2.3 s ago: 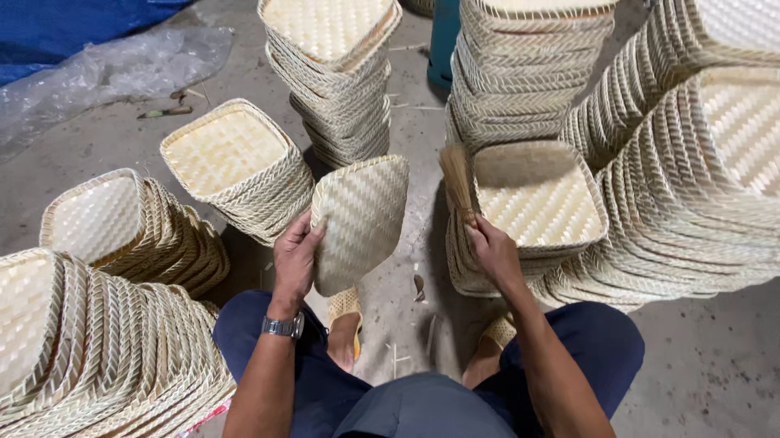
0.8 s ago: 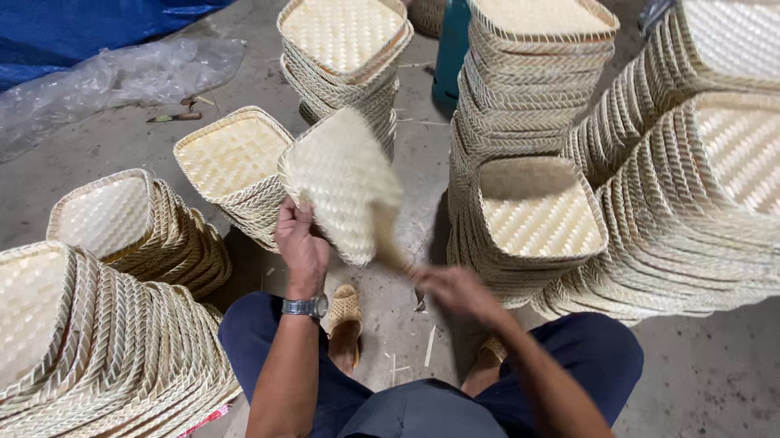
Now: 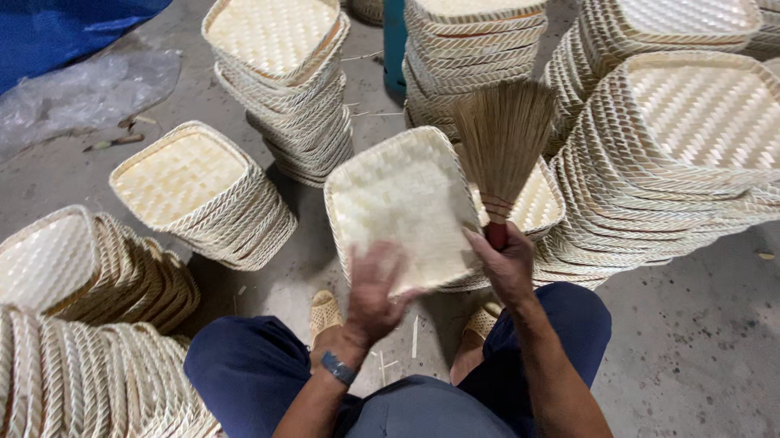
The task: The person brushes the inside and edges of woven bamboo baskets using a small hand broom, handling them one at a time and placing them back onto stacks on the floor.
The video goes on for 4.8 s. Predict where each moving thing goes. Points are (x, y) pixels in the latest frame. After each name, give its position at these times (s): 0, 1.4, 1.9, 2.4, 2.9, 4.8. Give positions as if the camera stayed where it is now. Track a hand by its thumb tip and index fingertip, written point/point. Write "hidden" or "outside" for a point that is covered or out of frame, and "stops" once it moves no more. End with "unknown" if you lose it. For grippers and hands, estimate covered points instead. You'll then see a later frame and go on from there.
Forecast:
small straw hand broom: (501, 164) (658, 230) (646, 223) (644, 222) (642, 221) (538, 202)
square woven bamboo basket: (403, 212) (500, 172) (497, 174) (505, 175) (499, 179) (498, 189)
left hand: (418, 287)/(404, 257) (449, 176)/(445, 185) (443, 177)/(439, 184) (449, 177)/(446, 187) (445, 183)/(433, 184) (136, 224)/(139, 221)
right hand: (471, 232)/(481, 243) (605, 272)/(606, 274) (597, 270)/(602, 271) (597, 270)/(600, 269) (594, 271)/(597, 270) (539, 272)/(549, 254)

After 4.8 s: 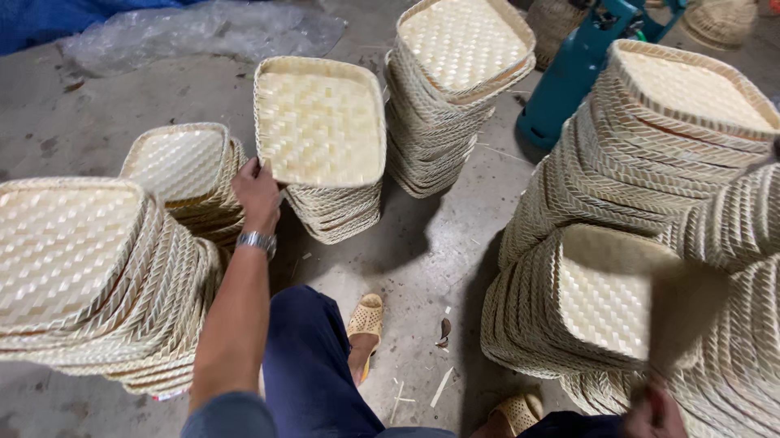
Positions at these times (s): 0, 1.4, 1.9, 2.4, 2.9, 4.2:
small straw hand broom: (676, 328) (509, 261) (551, 231) (592, 245) (516, 280) (459, 281)
square woven bamboo basket: (319, 123) (495, 278) (500, 302) (512, 319) (498, 282) (436, 252)
left hand: (269, 165)/(270, 163) (393, 256)/(395, 238) (393, 253)/(405, 238) (390, 248)/(398, 228) (499, 278)/(481, 279) (381, 238)/(382, 217)
right hand: (645, 403)/(665, 390) (545, 312)/(542, 293) (561, 303)/(566, 299) (565, 310)/(566, 296) (491, 328)/(503, 320) (499, 338)/(494, 315)

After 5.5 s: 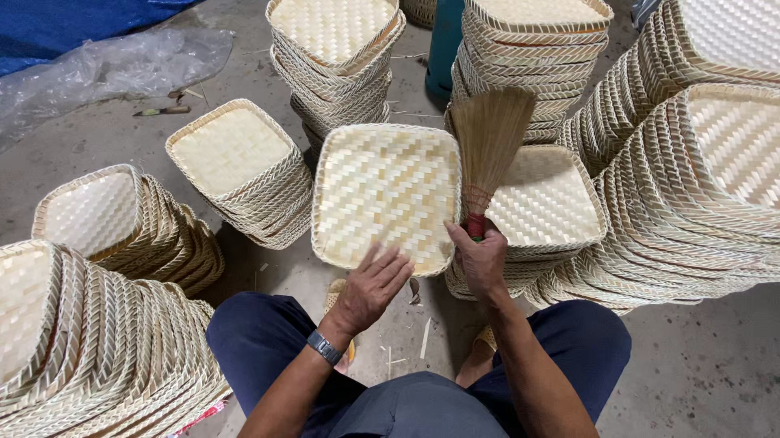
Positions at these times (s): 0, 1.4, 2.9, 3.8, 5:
small straw hand broom: (486, 161) (411, 170) (512, 196) (553, 194) (489, 229)
square woven bamboo basket: (386, 198) (380, 243) (533, 185) (544, 193) (544, 193)
left hand: (400, 283)/(413, 262) (326, 240)/(328, 229) (459, 179)/(466, 186) (466, 174)/(453, 164) (216, 192)/(199, 199)
right hand: (450, 225)/(456, 235) (443, 228)/(433, 203) (529, 254)/(544, 236) (550, 246)/(558, 232) (500, 266)/(503, 255)

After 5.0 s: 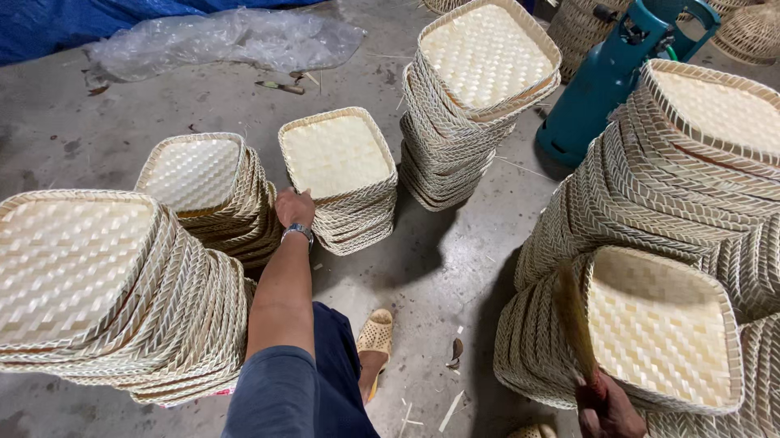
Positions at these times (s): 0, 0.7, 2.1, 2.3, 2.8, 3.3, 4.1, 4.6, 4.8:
small straw hand broom: (578, 335) (553, 328) (490, 304) (571, 248) (457, 332) (684, 293) (562, 302) (545, 292) (453, 305)
square woven bamboo basket: (336, 153) (335, 156) (498, 266) (498, 276) (491, 256) (497, 318) (484, 276) (449, 302) (452, 301)
left hand: (308, 188)/(291, 189) (294, 186)/(289, 188) (401, 279)/(410, 256) (400, 279)/(403, 259) (404, 277)/(408, 263) (396, 278)/(405, 257) (464, 299)/(466, 282) (407, 297)/(415, 274) (420, 286)/(427, 275)
right hand: (578, 381)/(584, 370) (565, 381)/(578, 362) (542, 337)/(527, 326) (602, 299)/(601, 286) (502, 375)/(504, 373) (604, 350)/(603, 344) (554, 377)/(578, 349) (561, 345)/(550, 332) (521, 385)/(508, 351)

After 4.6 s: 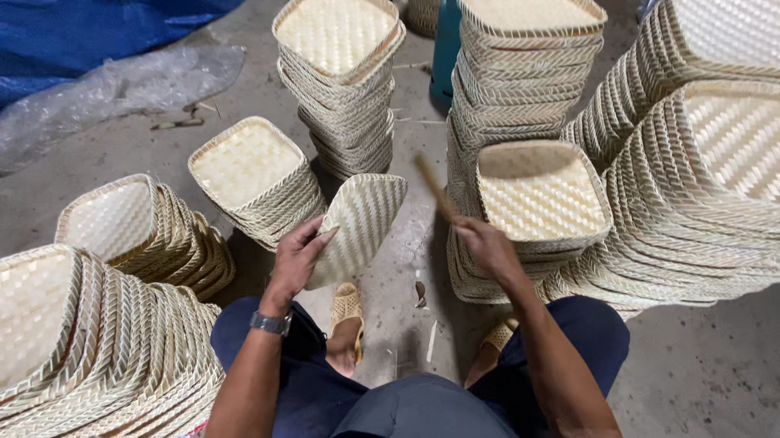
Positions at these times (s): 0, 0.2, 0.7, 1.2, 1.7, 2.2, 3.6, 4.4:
small straw hand broom: (440, 197) (348, 222) (412, 202) (406, 217) (422, 215) (507, 182) (677, 230) (673, 229)
square woven bamboo basket: (357, 229) (364, 230) (351, 213) (341, 196) (324, 191) (395, 184) (543, 174) (533, 174)
left hand: (328, 242)/(329, 222) (340, 231)/(343, 221) (321, 220)/(310, 195) (306, 208)/(290, 186) (278, 205)/(272, 189) (409, 221)/(413, 201) (563, 234)/(570, 216) (485, 171)/(464, 171)
right hand: (464, 232)/(458, 227) (419, 260)/(405, 241) (440, 241)/(433, 233) (437, 250)/(429, 247) (459, 235)/(456, 241) (529, 246)/(533, 230) (647, 291)/(667, 282) (644, 285)/(662, 278)

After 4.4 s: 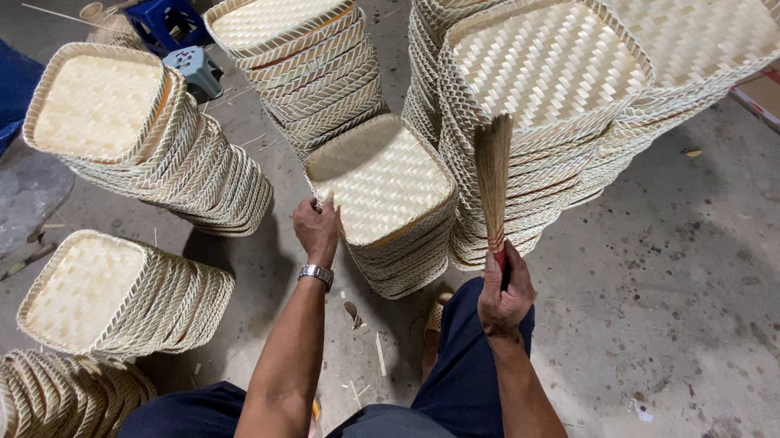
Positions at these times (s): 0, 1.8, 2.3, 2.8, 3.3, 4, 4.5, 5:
small straw hand broom: (494, 192) hidden hidden (405, 191) (188, 271) (208, 279) (209, 276) (313, 209)
square woven bamboo basket: (82, 291) (82, 291) (102, 297) (65, 274) (257, 262) (255, 261) (257, 298) (266, 326)
left hand: (332, 196)/(315, 204) (126, 313)/(113, 318) (102, 343)/(97, 364) (48, 345)/(50, 342) (201, 338)/(193, 321) (203, 337)/(192, 321) (175, 345)/(170, 326) (165, 332)/(164, 311)

